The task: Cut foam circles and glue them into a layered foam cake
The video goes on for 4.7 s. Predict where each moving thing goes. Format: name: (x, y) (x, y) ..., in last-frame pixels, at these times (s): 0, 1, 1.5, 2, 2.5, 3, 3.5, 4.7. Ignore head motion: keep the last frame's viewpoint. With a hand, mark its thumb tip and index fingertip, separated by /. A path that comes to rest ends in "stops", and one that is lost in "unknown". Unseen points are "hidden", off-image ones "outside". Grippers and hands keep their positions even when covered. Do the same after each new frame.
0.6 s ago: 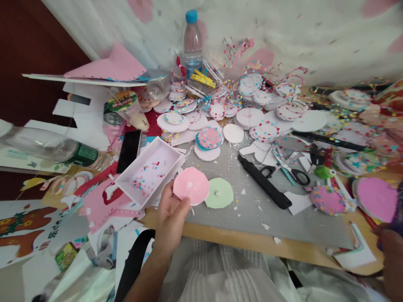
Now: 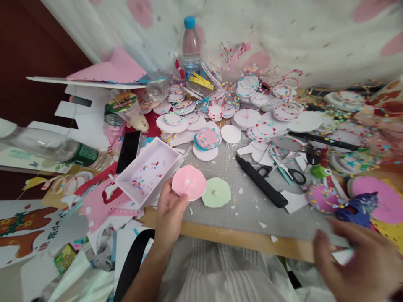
pink foam disc with red hearts: (189, 183) (216, 196) (224, 211) (223, 209) (222, 212) (224, 219) (224, 220) (207, 198)
light green foam disc: (216, 192) (231, 224) (231, 228) (230, 224) (228, 226) (229, 230) (229, 231) (204, 182)
left hand: (188, 191)/(181, 176) (206, 207)/(207, 189) (208, 219)/(219, 207) (213, 226)/(219, 205) (223, 240)/(218, 209) (221, 237)/(220, 215) (222, 238)/(221, 217) (194, 213)/(197, 196)

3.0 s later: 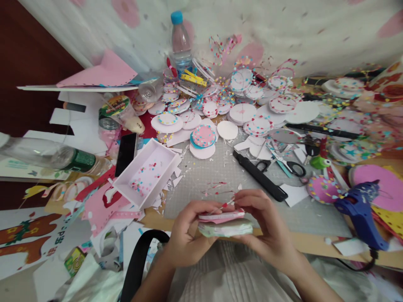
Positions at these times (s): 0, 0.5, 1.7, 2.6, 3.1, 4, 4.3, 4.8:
pink foam disc with red hearts: (221, 216) (220, 218) (205, 196) (201, 198) (198, 197) (210, 196) stops
light green foam disc: (225, 228) (224, 229) (201, 180) (197, 199) (195, 211) (196, 205) (206, 210) (210, 207)
left hand: (218, 234)/(216, 213) (219, 236)/(217, 215) (193, 212)/(195, 194) (208, 211)/(192, 178) (207, 209)/(181, 176) (208, 226)/(188, 175) (196, 207)/(197, 182) (193, 196)/(207, 192)
right hand: (233, 230)/(235, 206) (234, 233)/(232, 211) (243, 204)/(232, 189) (234, 206)/(218, 186) (227, 212)/(211, 186) (235, 207)/(230, 182) (229, 206)/(228, 189) (230, 202)/(230, 202)

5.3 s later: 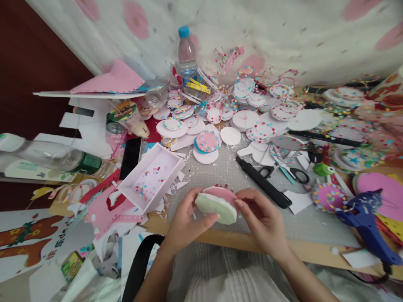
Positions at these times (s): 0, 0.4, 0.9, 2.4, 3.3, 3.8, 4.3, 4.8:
pink foam disc with red hearts: (220, 195) (218, 211) (218, 210) (220, 192) (209, 194) (208, 199) (211, 207) (211, 203)
light green foam disc: (215, 208) (216, 223) (216, 220) (214, 206) (203, 208) (207, 214) (213, 222) (213, 218)
black-handled scissors: (283, 169) (283, 169) (283, 169) (277, 167) (361, 152) (246, 223) (246, 218) (247, 213)
left hand: (215, 213)/(209, 194) (218, 227)/(219, 210) (220, 222)/(219, 208) (216, 202)/(209, 194) (204, 203)/(201, 195) (203, 212)/(204, 201) (210, 220)/(198, 205) (211, 218)/(208, 206)
right hand: (238, 202)/(235, 203) (237, 214)/(233, 213) (236, 212)/(233, 210) (276, 169)/(295, 170) (340, 168)/(366, 149) (247, 231)/(250, 219) (252, 226)/(253, 215) (253, 219)/(254, 211)

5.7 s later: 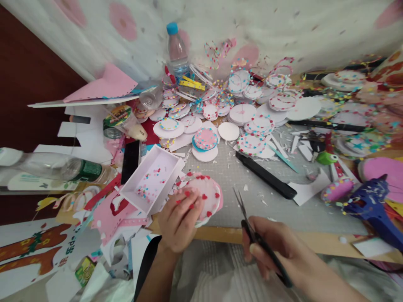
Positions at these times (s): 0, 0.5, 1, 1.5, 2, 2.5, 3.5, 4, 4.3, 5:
pink foam disc with red hearts: (203, 197) (222, 209) (214, 213) (211, 215) (215, 218) (216, 219) (217, 226) (217, 232) (218, 236) (225, 254)
light green foam disc: (199, 221) (207, 197) (207, 195) (207, 192) (208, 195) (208, 196) (208, 204) (210, 210) (210, 213) (218, 233)
black-handled scissors: (250, 228) (258, 196) (261, 197) (252, 242) (251, 240) (250, 240) (257, 241) (264, 246) (267, 246) (285, 270)
left hand: (197, 205)/(204, 205) (205, 226)/(201, 216) (214, 216)/(209, 201) (208, 210)/(205, 198) (213, 217)/(209, 201) (216, 221)/(211, 203) (219, 232)/(211, 208) (217, 236)/(212, 216) (216, 239)/(213, 218) (224, 258)/(219, 231)
right hand: (244, 240)/(250, 249) (234, 213)/(241, 202) (239, 212)/(242, 207) (243, 264)/(259, 269) (240, 262)/(262, 266) (243, 268)/(262, 266) (247, 266)/(271, 262) (260, 268)/(280, 261) (261, 265)/(284, 264) (279, 291)/(312, 284)

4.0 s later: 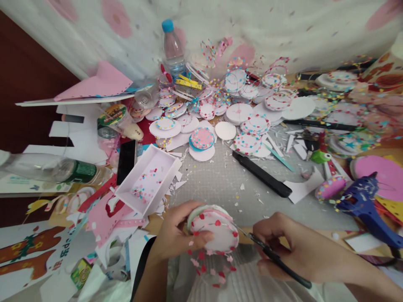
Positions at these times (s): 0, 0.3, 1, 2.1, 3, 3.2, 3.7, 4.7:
pink foam disc with red hearts: (214, 232) (215, 236) (222, 254) (218, 226) (207, 213) (205, 211) (210, 218) (211, 209)
light green foam disc: (207, 211) (207, 213) (215, 233) (207, 213) (202, 197) (200, 194) (206, 202) (206, 194)
black-handled scissors: (260, 245) (263, 245) (281, 268) (238, 194) (261, 177) (248, 216) (248, 232) (249, 219)
left hand: (213, 236)/(209, 216) (213, 239)/(210, 218) (221, 258)/(216, 231) (216, 231)/(216, 197) (210, 215)/(201, 199) (205, 212)/(195, 198) (207, 223)/(197, 198) (214, 210)/(204, 192)
right hand: (256, 267)/(276, 260) (258, 263)/(280, 262) (275, 289)/(306, 281) (224, 209)/(229, 207) (243, 187)/(250, 190) (240, 218)/(253, 222) (249, 236)/(264, 240) (247, 223)/(261, 226)

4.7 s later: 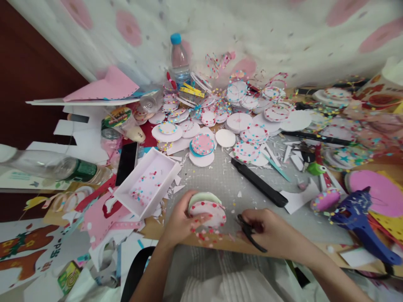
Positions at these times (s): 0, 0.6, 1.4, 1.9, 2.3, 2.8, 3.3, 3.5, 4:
pink foam disc with red hearts: (208, 215) (202, 199) (203, 199) (208, 194) (214, 202) (210, 206) (208, 208) (209, 209) (211, 205)
light green foam disc: (204, 200) hidden hidden (208, 214) (215, 222) (212, 226) (210, 225) (211, 227) (212, 223)
black-handled scissors: (246, 227) (242, 199) (247, 198) (252, 195) (241, 197) (239, 199) (244, 220) stops
left hand: (211, 216)/(202, 197) (186, 213)/(207, 207) (213, 215)/(194, 182) (193, 195)/(217, 199) (195, 201)/(199, 192) (217, 224)/(217, 211) (215, 226)/(213, 213) (216, 229)/(210, 212) (217, 221)/(211, 207)
right hand: (243, 230)/(256, 235) (246, 203)/(246, 194) (254, 204)/(253, 193) (243, 204)/(238, 202) (228, 206)/(231, 202) (227, 211)/(227, 207) (250, 227)/(247, 220) (249, 226)/(248, 219) (251, 223)/(250, 221)

